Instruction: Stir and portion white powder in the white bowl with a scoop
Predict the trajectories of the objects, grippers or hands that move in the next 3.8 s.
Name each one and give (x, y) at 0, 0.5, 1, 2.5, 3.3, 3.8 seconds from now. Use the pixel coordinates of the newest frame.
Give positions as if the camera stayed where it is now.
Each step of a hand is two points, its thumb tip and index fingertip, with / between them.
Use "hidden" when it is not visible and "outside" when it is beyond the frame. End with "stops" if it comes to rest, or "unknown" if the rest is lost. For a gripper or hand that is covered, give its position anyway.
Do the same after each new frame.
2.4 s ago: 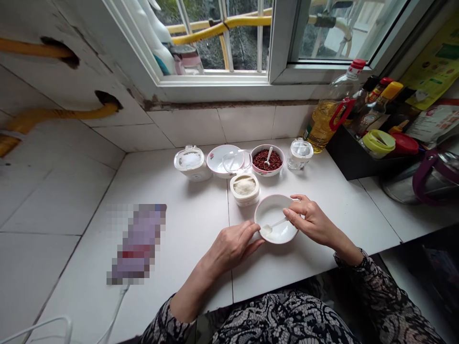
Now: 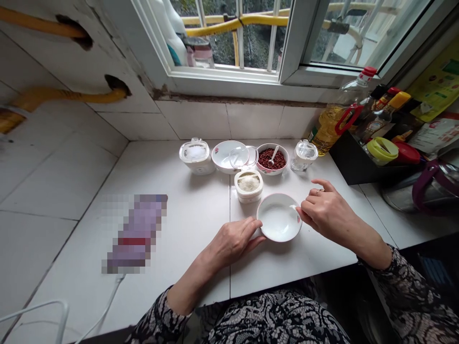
small white plastic scoop: (296, 209) (279, 224) (275, 225) (262, 177) (275, 206) (275, 206)
right hand: (297, 206)/(307, 220) (280, 218)/(293, 231) (275, 212)/(294, 224) (269, 176)/(277, 190) (281, 201)/(288, 211) (282, 206)/(287, 213)

